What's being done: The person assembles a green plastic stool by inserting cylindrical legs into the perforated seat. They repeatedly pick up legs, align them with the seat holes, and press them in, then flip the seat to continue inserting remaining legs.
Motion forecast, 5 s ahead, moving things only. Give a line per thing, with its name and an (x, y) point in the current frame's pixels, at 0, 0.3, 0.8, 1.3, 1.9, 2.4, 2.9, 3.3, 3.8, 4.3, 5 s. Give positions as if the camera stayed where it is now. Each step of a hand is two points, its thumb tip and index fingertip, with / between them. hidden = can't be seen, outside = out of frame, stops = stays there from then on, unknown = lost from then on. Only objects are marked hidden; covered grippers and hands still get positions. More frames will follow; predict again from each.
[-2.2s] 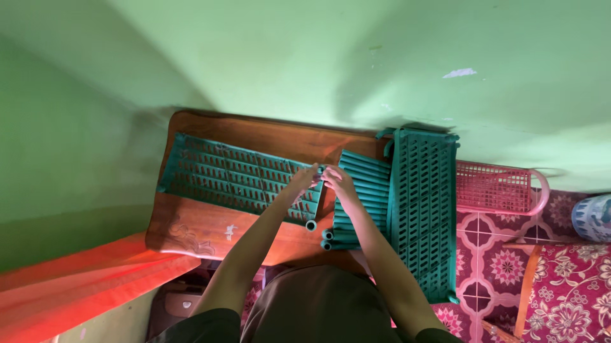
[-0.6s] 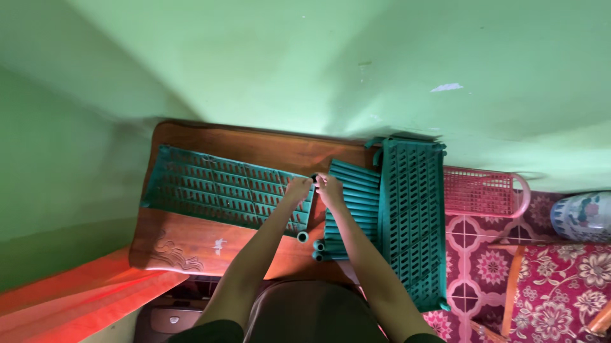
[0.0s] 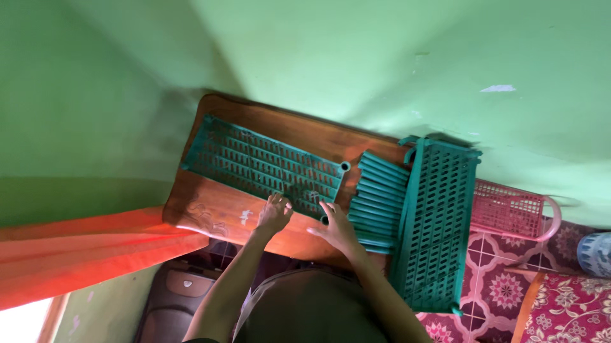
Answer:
green perforated plastic seat panel: (264, 167) (265, 167) (261, 165) (264, 178) (300, 195) (301, 214) (278, 208) (265, 186) (269, 170) (277, 165) (281, 179)
short green plastic leg: (345, 167) (344, 163) (332, 135) (328, 137) (323, 133) (288, 139) (230, 147) (198, 142) stops
short green plastic leg: (341, 246) (341, 246) (341, 246) (341, 246) (341, 246) (341, 246) (341, 246) (341, 246) (341, 246) (341, 246) (353, 249)
left hand: (291, 210)/(289, 206) (271, 213)/(275, 200) (239, 207)/(245, 192) (230, 214)/(231, 209) (287, 252)/(287, 240) (259, 241)/(253, 238) (254, 249)/(262, 251) (265, 228)/(267, 232) (300, 245)/(299, 230) (319, 235)/(313, 222) (341, 256)/(336, 241)
right hand: (313, 230)/(324, 205) (324, 217)/(322, 212) (329, 189)/(337, 170) (288, 226)/(306, 212) (292, 233)/(288, 236) (319, 248)/(315, 242) (330, 227)/(318, 231) (314, 232)/(305, 233) (322, 206)/(322, 203) (351, 217)/(343, 209) (354, 252)/(351, 248)

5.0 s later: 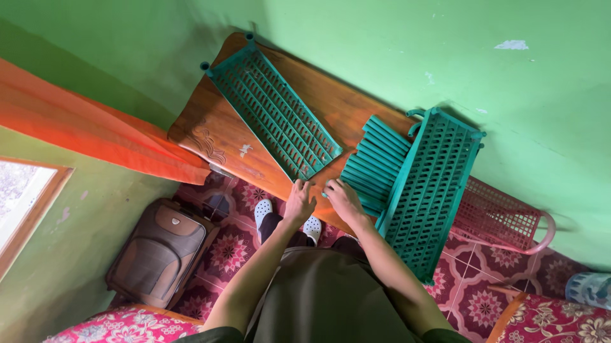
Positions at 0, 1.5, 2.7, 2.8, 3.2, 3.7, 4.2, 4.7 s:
short green plastic leg: (327, 193) (293, 176) (292, 176) (291, 176) (290, 175) (293, 181) (308, 179) (302, 182)
short green plastic leg: hidden hidden hidden hidden hidden hidden (331, 182) (332, 169)
left hand: (315, 199)/(313, 184) (288, 176)/(292, 171) (293, 180)/(291, 176) (293, 180)/(292, 176) (293, 180)/(293, 177) (293, 183)/(293, 179) (315, 183)/(314, 177) (324, 174)/(325, 169)
right hand: (328, 197)/(325, 192) (294, 173)/(294, 171) (295, 173)/(292, 173) (294, 174)/(292, 173) (294, 173)/(294, 172) (296, 178)/(295, 177) (328, 185)/(329, 176) (341, 171)/(339, 166)

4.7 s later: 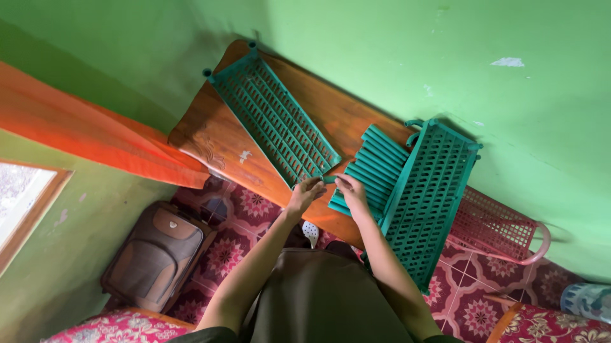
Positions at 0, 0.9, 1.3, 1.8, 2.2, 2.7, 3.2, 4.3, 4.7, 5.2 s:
green perforated plastic seat panel: (272, 118) (261, 120) (259, 126) (260, 129) (260, 126) (260, 127) (271, 125) (271, 125) (280, 124) (276, 120)
short green plastic leg: (298, 192) (288, 198) (288, 198) (288, 198) (288, 198) (288, 198) (288, 198) (288, 198) (303, 193) (289, 180)
short green plastic leg: (328, 179) (331, 157) (327, 161) (329, 162) (330, 161) (328, 163) (346, 165) (346, 165) (346, 165) (342, 146)
left hand: (321, 184)/(322, 179) (328, 164)/(327, 161) (325, 171)/(327, 167) (326, 172)/(328, 168) (328, 170)/(328, 167) (327, 172)/(327, 168) (328, 205)/(323, 197) (305, 198)/(295, 187) (306, 200)/(304, 193) (296, 183)/(293, 178)
right hand: (337, 181)/(336, 177) (337, 164)/(332, 166) (332, 167)/(329, 168) (333, 169)/(331, 168) (332, 171)/(330, 169) (331, 170)/(333, 167) (343, 207)/(345, 203) (341, 213)/(339, 211) (331, 207)/(330, 203) (308, 185)/(316, 164)

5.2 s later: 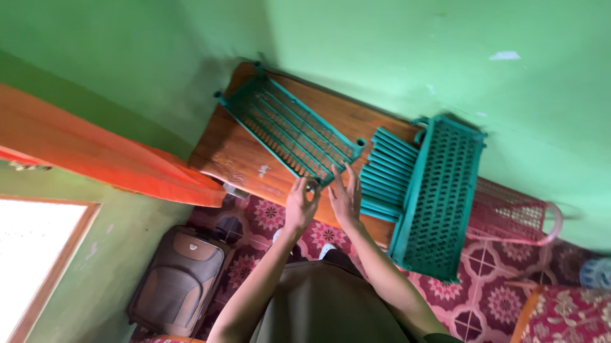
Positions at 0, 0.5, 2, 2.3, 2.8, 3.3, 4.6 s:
green perforated plastic seat panel: (289, 129) (272, 122) (274, 142) stops
short green plastic leg: (220, 96) (199, 69) hidden hidden hidden hidden hidden
short green plastic leg: (311, 186) (306, 165) hidden hidden hidden hidden hidden
short green plastic leg: (360, 145) (339, 145) hidden hidden hidden hidden hidden
long green plastic tube: hidden hidden hidden hidden hidden (358, 219) (377, 222)
left hand: (318, 188)/(315, 183) (255, 168)/(247, 160) (283, 170)/(282, 170) (286, 168)/(286, 169) (292, 172)/(297, 177) (326, 218)/(327, 213) (361, 203)/(358, 199)
right hand: (328, 188)/(335, 166) (314, 171)/(314, 162) (334, 153)/(332, 153) (332, 170)/(338, 166) (331, 182)/(341, 173) (352, 218)/(359, 225) (387, 215)/(390, 201)

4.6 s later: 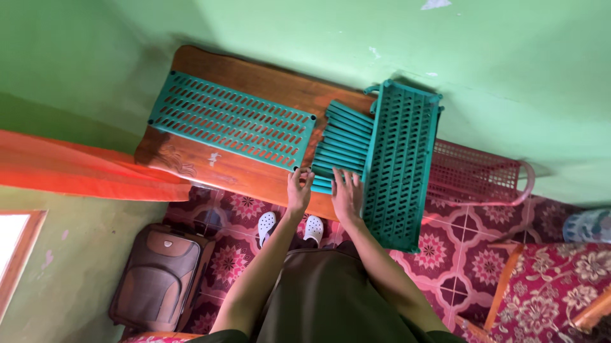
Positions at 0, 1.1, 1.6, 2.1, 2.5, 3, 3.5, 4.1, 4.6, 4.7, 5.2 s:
green perforated plastic seat panel: (232, 120) (232, 120) (223, 134) (221, 135) (218, 133) (214, 132) (213, 135) (211, 136) (221, 131) stops
long green plastic tube: (325, 190) (296, 125) (302, 115) (303, 115) (292, 118) (292, 117) (292, 121) (288, 122) (297, 117) stops
long green plastic tube: hidden (290, 183) (290, 183) (290, 183) (290, 183) (290, 183) (290, 183) (290, 183) (290, 183) (290, 183) (308, 192)
left hand: (312, 175)/(309, 171) (290, 153)/(289, 139) (288, 135)/(295, 121) (288, 136)/(297, 118) (289, 132)/(295, 117) (295, 126)/(294, 120) (296, 129)/(294, 125) (290, 132)/(291, 121) (291, 167)/(284, 166) (292, 178)/(286, 178) (300, 196)/(298, 189)
right hand: (334, 182)/(335, 167) (285, 134)/(291, 127) (292, 109)/(301, 105) (295, 110)/(303, 103) (286, 117)/(288, 106) (284, 112)/(291, 104) (285, 117)/(289, 108) (279, 118)/(290, 113) (298, 162)/(308, 168) (299, 171)/(307, 175) (314, 192)/(317, 188)

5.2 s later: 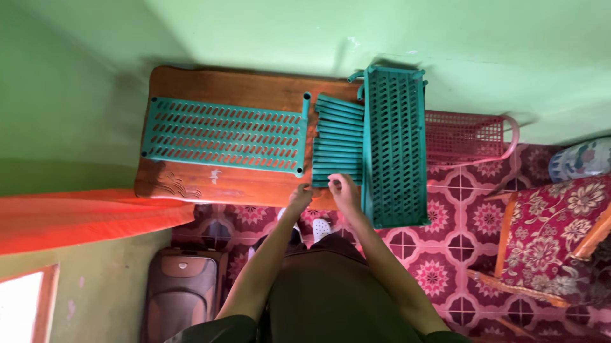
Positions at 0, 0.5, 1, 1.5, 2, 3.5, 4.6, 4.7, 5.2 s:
green perforated plastic seat panel: (225, 135) (225, 135) (225, 135) (225, 135) (225, 135) (225, 132) (190, 115) stops
long green plastic tube: (305, 106) (305, 106) (305, 106) (305, 106) (305, 106) (293, 72) (283, 61) stops
long green plastic tube: (328, 185) (337, 181) (321, 191) (279, 186) (225, 185) (242, 135) (132, 100) (136, 99) (135, 105)
left hand: (314, 189)/(310, 182) (319, 177)/(316, 179) (309, 185)/(303, 184) (283, 218)/(283, 211) (219, 213)/(216, 206) (214, 166)/(221, 165) (128, 112)/(122, 105) (127, 109)/(120, 103) (132, 108)/(126, 103)
right hand: (330, 183)/(331, 178) (344, 188)/(344, 183) (322, 202)/(322, 190) (272, 197)/(272, 192) (212, 193)/(215, 189) (230, 132)/(235, 134) (114, 101)/(120, 92) (119, 100)/(128, 92) (110, 104)/(113, 92)

